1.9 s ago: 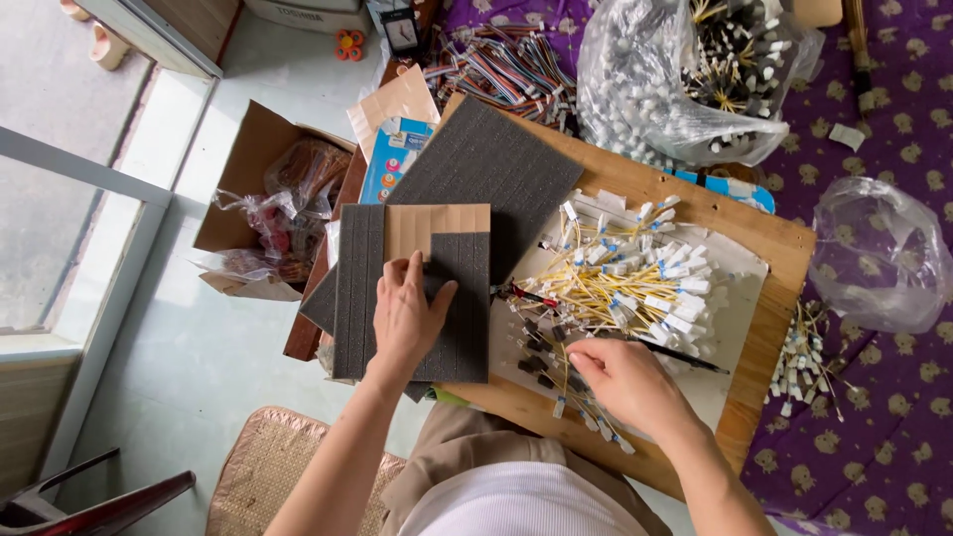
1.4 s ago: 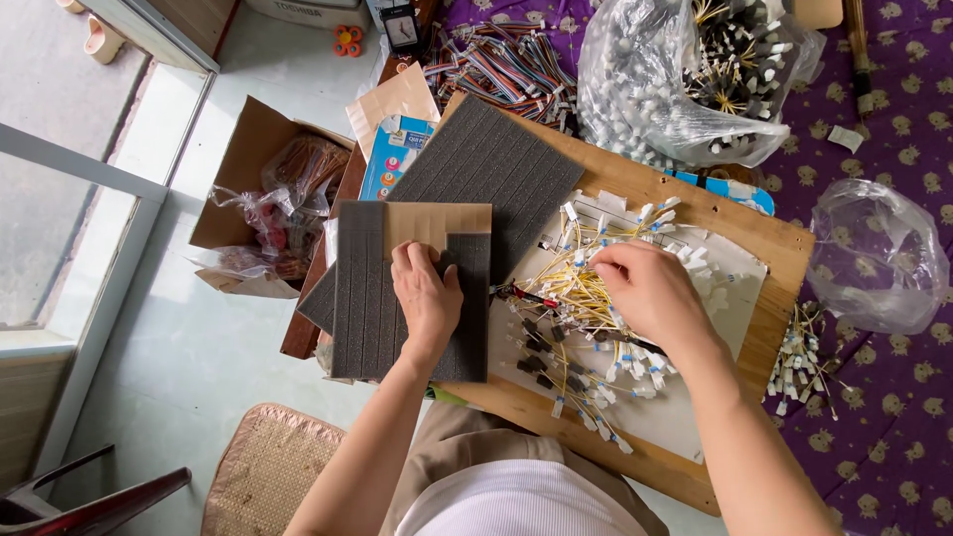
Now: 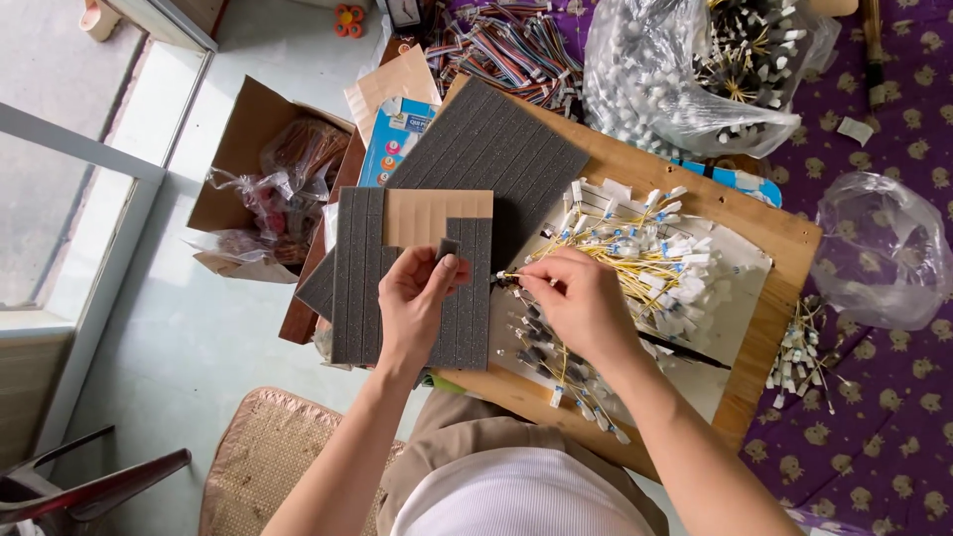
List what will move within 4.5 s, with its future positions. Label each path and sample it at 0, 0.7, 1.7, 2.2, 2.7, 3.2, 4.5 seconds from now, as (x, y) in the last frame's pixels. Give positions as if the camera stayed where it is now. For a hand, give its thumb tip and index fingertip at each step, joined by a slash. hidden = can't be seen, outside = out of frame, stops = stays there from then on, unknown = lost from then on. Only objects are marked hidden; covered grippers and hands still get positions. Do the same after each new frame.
small gray foam piece: (447, 250) (527, 295) (539, 279) (536, 306) (536, 302) (534, 309) hidden
yellow wire with white connectors: (533, 277) (546, 287) (546, 299) (545, 308) (543, 307) (547, 310) hidden
left hand: (455, 259)/(456, 255) (531, 293)/(532, 304) (498, 268)/(540, 302) (536, 316)/(541, 289) (488, 265)/(525, 251) (530, 295)/(526, 259) (438, 260)/(436, 234)
right hand: (527, 278)/(518, 276) (548, 297)/(539, 274) (553, 303)/(546, 298) (556, 301)/(554, 300) (551, 314)/(550, 313) (547, 314)/(549, 322) (575, 262)/(577, 263)

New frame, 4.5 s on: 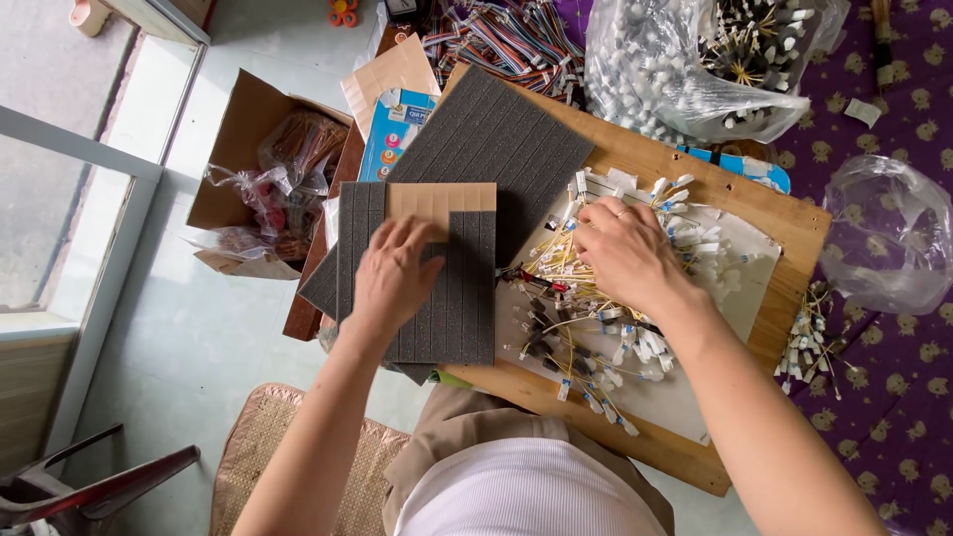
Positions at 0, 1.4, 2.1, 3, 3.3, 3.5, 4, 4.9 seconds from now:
small gray foam piece: (439, 255) (439, 234) (466, 244) (468, 245) (503, 282) (524, 297) (532, 294) (554, 308)
yellow wire with white connectors: hidden (539, 272) (540, 264) (550, 282) (557, 295) (557, 298) (554, 297) (555, 307)
left hand: (446, 255)/(443, 228) (439, 244)/(416, 222) (464, 250)/(458, 240) (465, 254)/(457, 246) (496, 295)/(496, 289) (517, 308)/(516, 303) (534, 294)/(530, 294) (546, 302)/(540, 313)
right hand: (584, 254)/(587, 255) (579, 277)/(569, 272) (585, 279)/(577, 277) (574, 298)/(566, 291) (567, 303)/(566, 283) (566, 305)/(557, 284) stops

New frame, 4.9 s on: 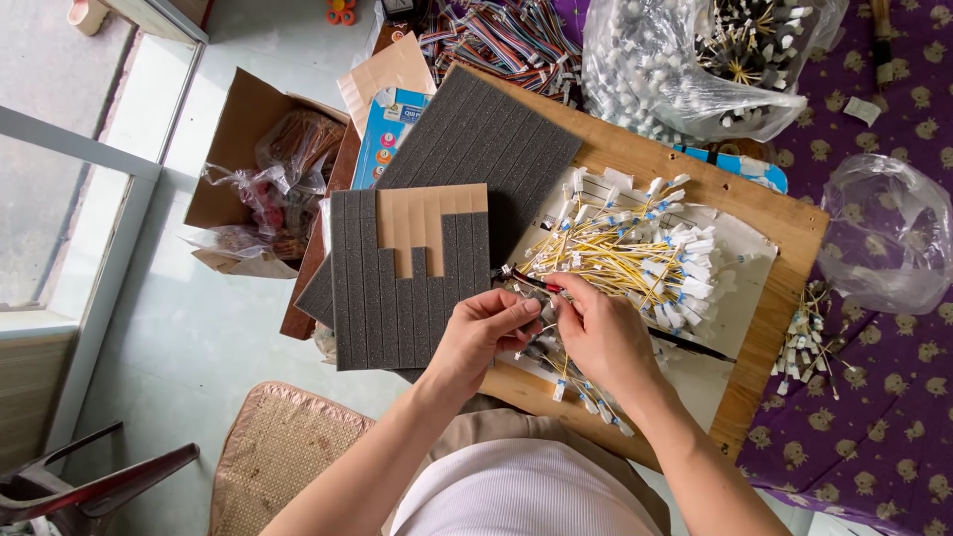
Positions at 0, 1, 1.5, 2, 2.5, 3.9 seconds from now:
small gray foam piece: (545, 310) (542, 306) (544, 304) (542, 303) (533, 290) hidden
left hand: (538, 304)/(531, 315) (534, 293)/(531, 303) (541, 296)/(534, 307) (537, 286)/(531, 300) (518, 293)/(541, 327) (541, 336)/(539, 292)
right hand: (561, 303)/(546, 284) (561, 303)/(545, 283) (562, 302)/(545, 284) (556, 304)/(544, 284) (555, 289)/(547, 287) (561, 326)/(570, 347)

